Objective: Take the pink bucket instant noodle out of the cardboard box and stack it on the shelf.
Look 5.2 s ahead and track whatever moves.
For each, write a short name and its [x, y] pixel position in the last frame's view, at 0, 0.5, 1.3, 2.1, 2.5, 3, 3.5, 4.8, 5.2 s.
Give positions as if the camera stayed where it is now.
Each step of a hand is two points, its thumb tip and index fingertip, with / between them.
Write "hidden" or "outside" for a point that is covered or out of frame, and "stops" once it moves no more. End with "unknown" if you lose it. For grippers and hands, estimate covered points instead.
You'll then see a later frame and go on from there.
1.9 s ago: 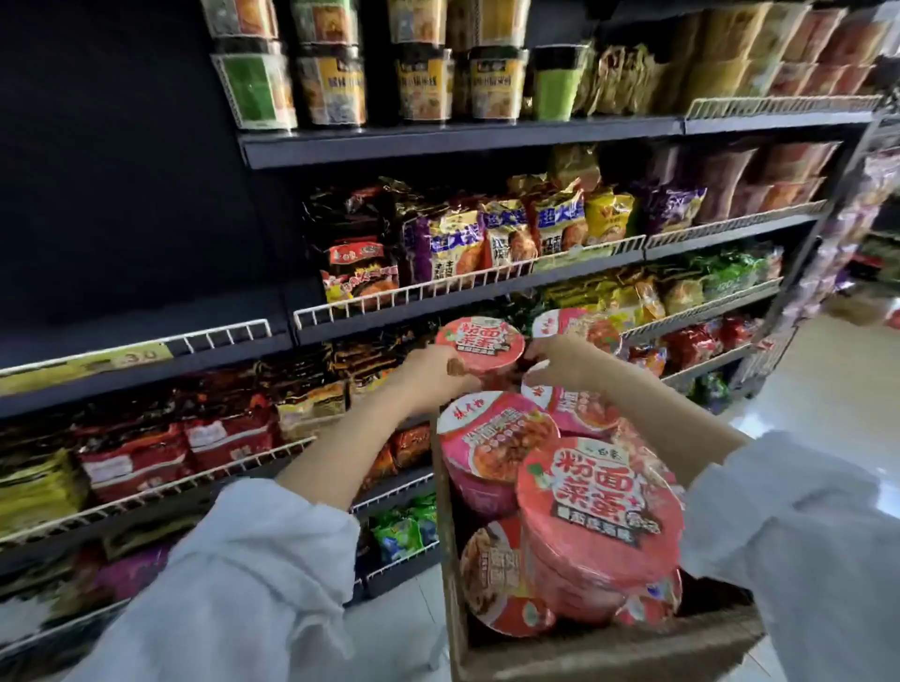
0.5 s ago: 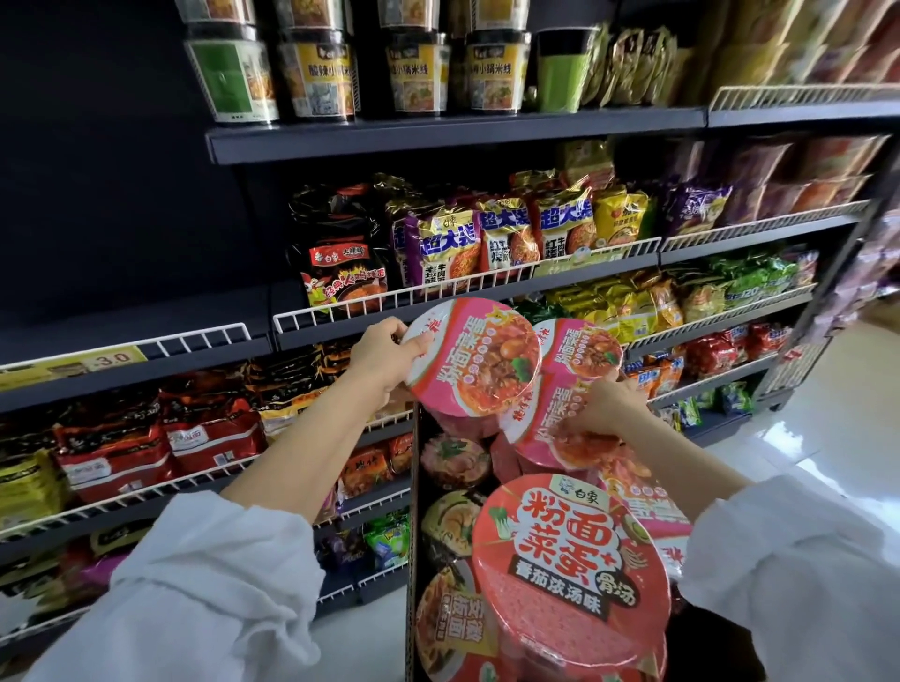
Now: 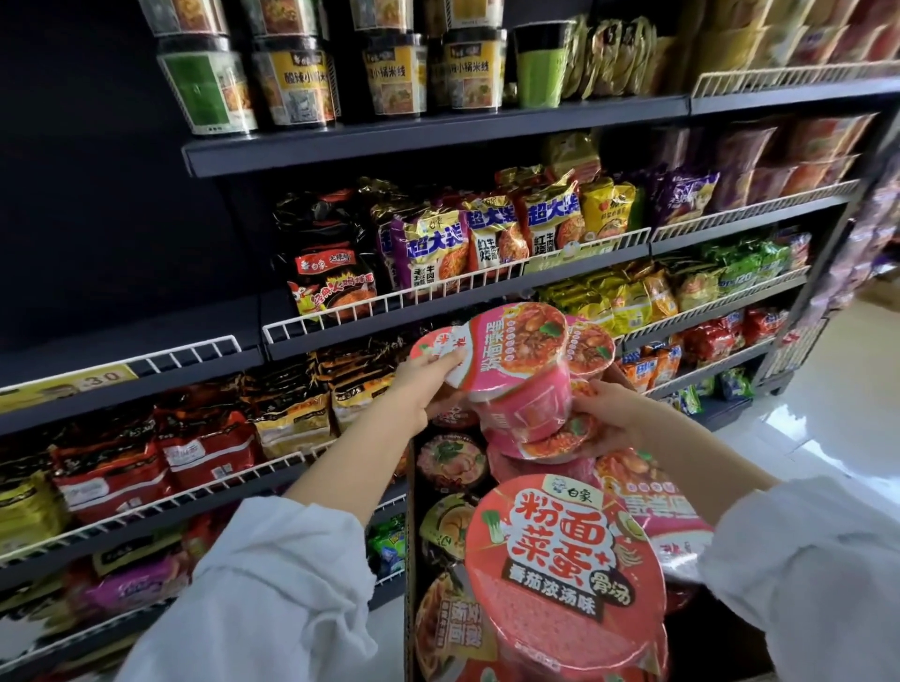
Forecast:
pink instant noodle bucket: [517, 368] [490, 310] outside outside outside outside outside hidden hidden
pink instant noodle bucket: [541, 447] [509, 419] outside outside outside outside outside hidden hidden
left hand: [469, 348]/[459, 363] [414, 265]/[448, 289] outside outside outside outside outside [228, 355]/[249, 361] [484, 366]/[483, 379]
right hand: [563, 406]/[564, 396] [543, 363]/[542, 362] outside outside outside outside outside [307, 354]/[315, 367] [519, 366]/[519, 345]

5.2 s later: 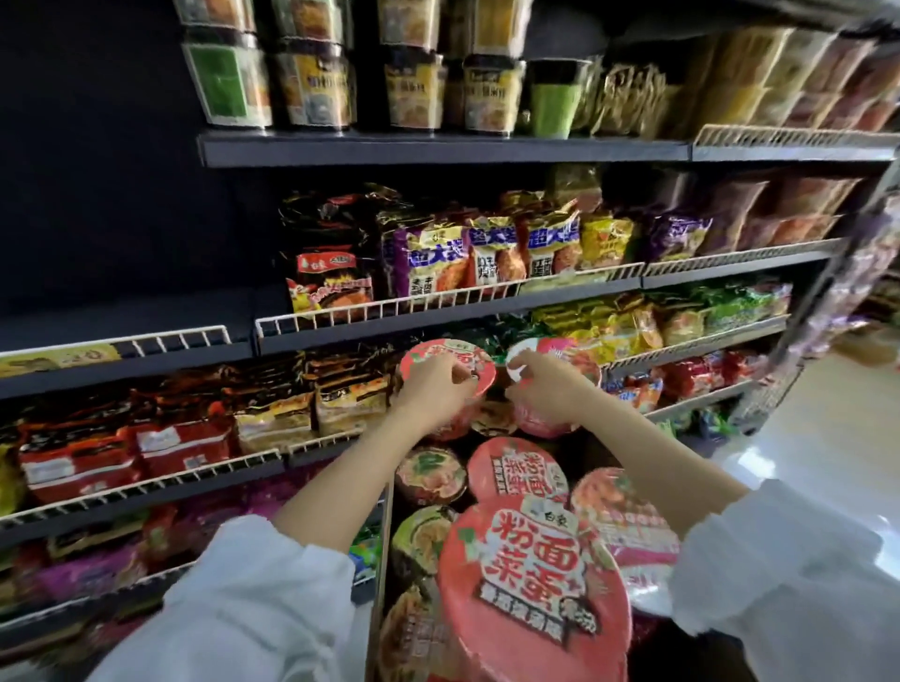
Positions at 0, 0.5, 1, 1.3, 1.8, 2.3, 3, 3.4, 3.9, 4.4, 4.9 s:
coral-pink instant noodle bucket: [447, 377] [451, 377] [448, 361] [520, 326] [539, 338] [471, 308] outside outside outside outside outside
pink instant noodle bucket: [554, 380] [556, 375] [538, 381] [539, 396] [547, 399] [490, 385] outside outside outside outside outside
left hand: [474, 382]/[472, 395] [468, 410]/[454, 355] [458, 352]/[457, 325] [526, 326]/[532, 292] [509, 310]/[504, 348] [422, 279]/[441, 295] outside outside outside outside outside
right hand: [508, 386]/[509, 364] [522, 400]/[519, 358] [515, 393]/[505, 375] [538, 391]/[569, 375] [604, 310]/[564, 331] [541, 262]/[509, 296] outside outside outside outside outside

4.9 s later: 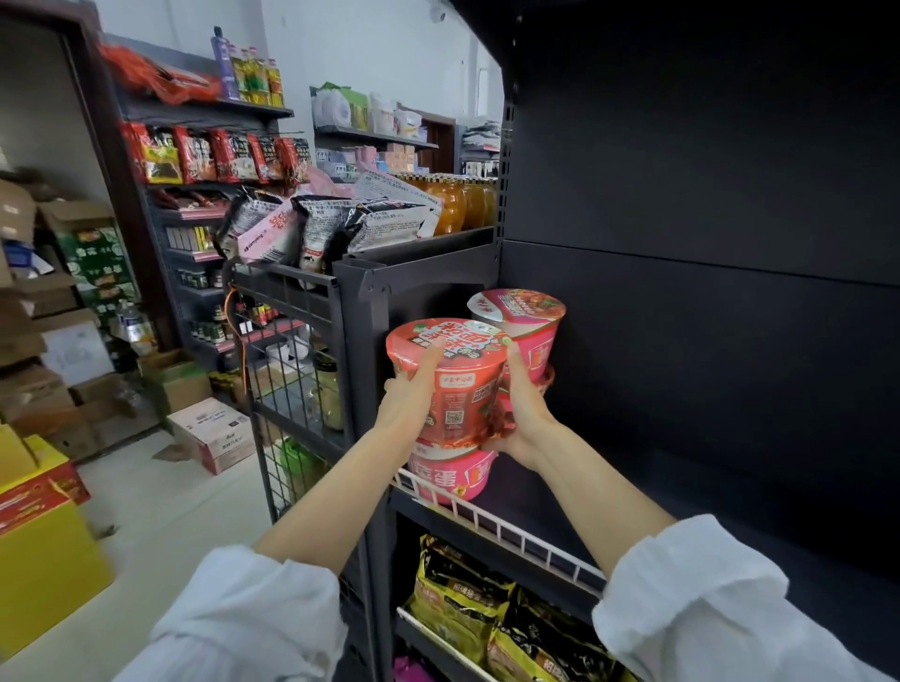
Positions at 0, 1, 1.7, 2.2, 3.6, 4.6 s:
left hand: [445, 330]/[419, 364] [697, 578]/[692, 544] unknown
right hand: [505, 343]/[490, 375] [746, 562]/[697, 544] unknown

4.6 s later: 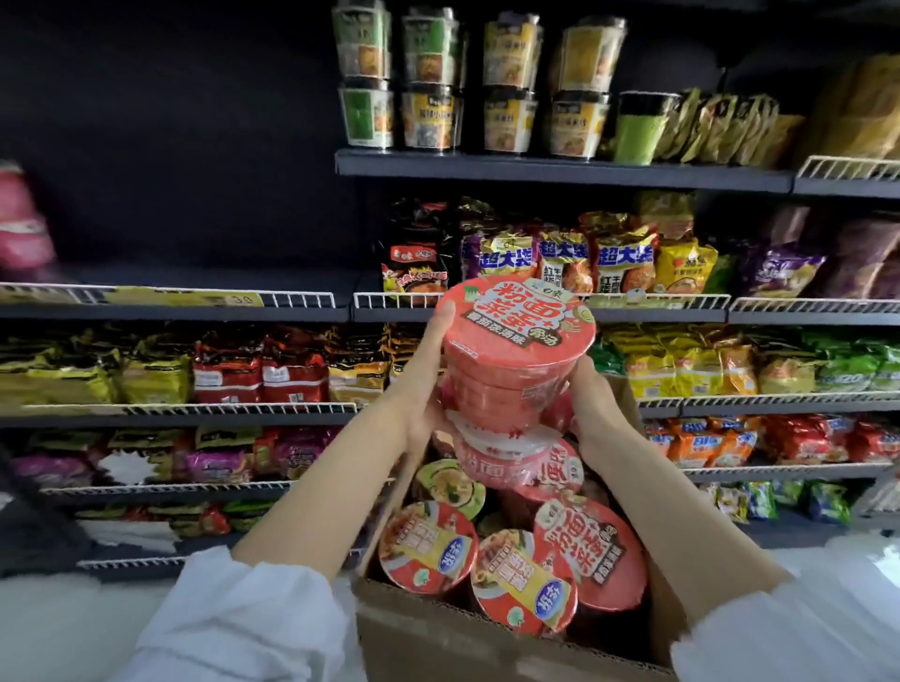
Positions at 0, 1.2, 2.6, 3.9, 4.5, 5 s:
coral-pink instant noodle bucket: [513, 352] [65, 172] [65, 186] [79, 184] stops
pink instant noodle bucket: [501, 447] [59, 221] [72, 230] [93, 241] stops
left hand: [459, 298]/[475, 334] [5, 139]/[32, 161] [31, 191]/[31, 193] [287, 344]/[298, 347] [471, 458]/[469, 458] [531, 500]/[521, 502]
right hand: [573, 354]/[539, 366] [110, 180]/[88, 184] [74, 207]/[93, 198] [316, 350]/[312, 360] [505, 478]/[520, 461] [566, 531]/[597, 504]

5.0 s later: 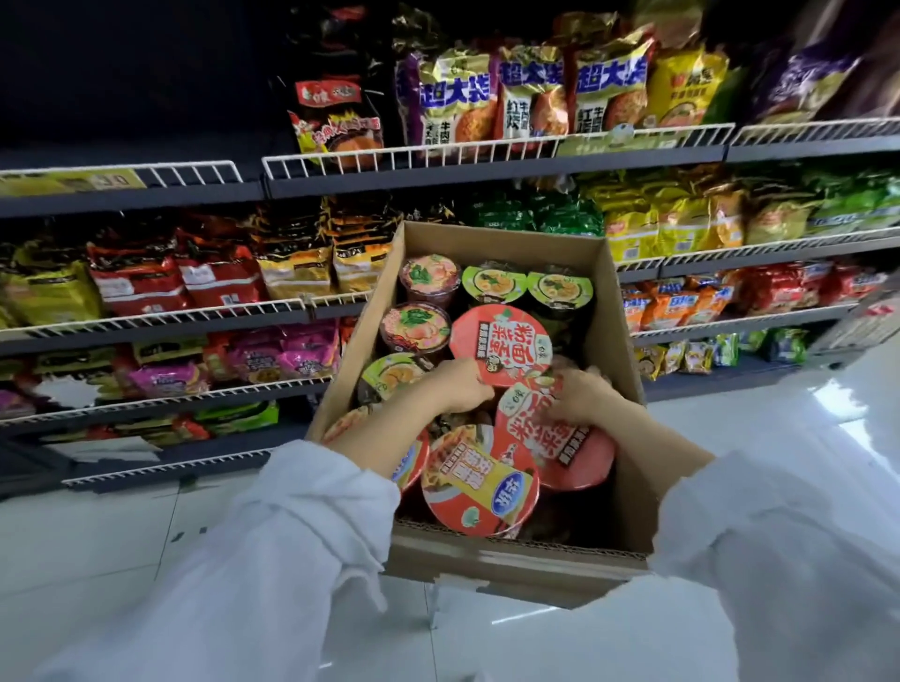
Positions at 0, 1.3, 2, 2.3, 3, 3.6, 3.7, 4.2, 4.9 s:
coral-pink instant noodle bucket: [501, 349] [499, 327] [504, 251] [352, 165] outside outside outside outside outside
coral-pink instant noodle bucket: [557, 433] [503, 372] [509, 320] [352, 251] outside outside outside outside outside
left hand: [489, 389]/[476, 394] [462, 276]/[462, 306] [443, 203]/[472, 227] [210, 91]/[304, 137] outside outside outside outside outside
right hand: [530, 415]/[564, 382] [536, 288]/[520, 313] [558, 196]/[541, 233] [389, 92]/[380, 148] outside outside outside outside outside

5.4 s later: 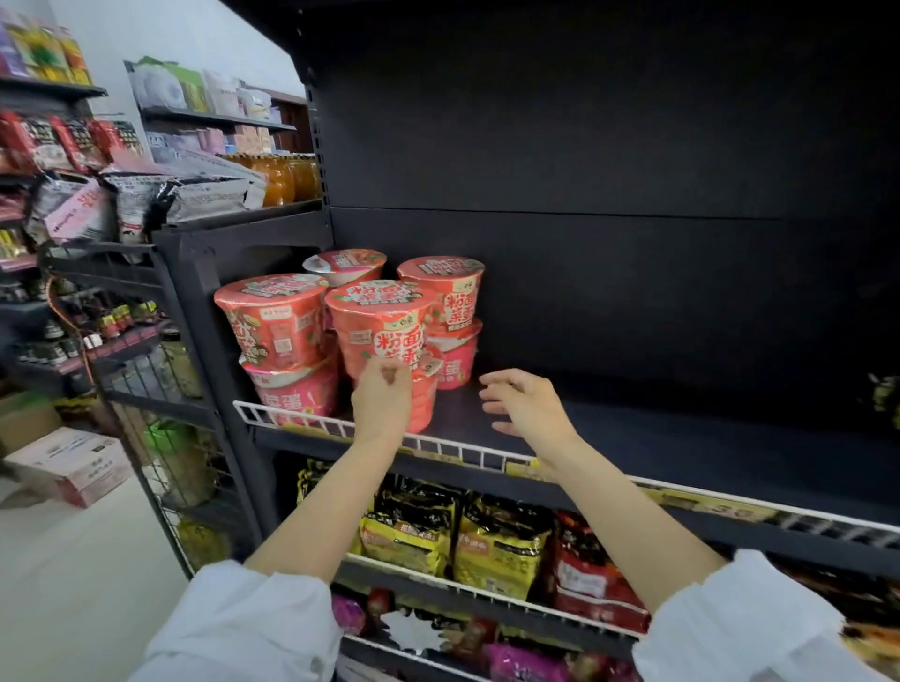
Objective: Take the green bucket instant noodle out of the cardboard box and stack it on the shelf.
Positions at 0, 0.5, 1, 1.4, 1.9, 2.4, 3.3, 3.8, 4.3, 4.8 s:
green instant noodle cup: hidden hidden outside outside outside outside outside [568, 376] [519, 354] [520, 359]
green instant noodle cup: hidden hidden hidden hidden outside hidden hidden [747, 340] [601, 283] [534, 284]
left hand: [400, 363]/[405, 366] [766, 566]/[762, 574] outside outside outside outside outside [596, 338]/[555, 325] [544, 350]/[490, 321] [535, 351]/[484, 320]
right hand: [493, 381]/[478, 379] [830, 580]/[792, 572] outside outside outside outside outside [685, 287]/[687, 281] [576, 259]/[587, 256] [507, 280]/[518, 254]

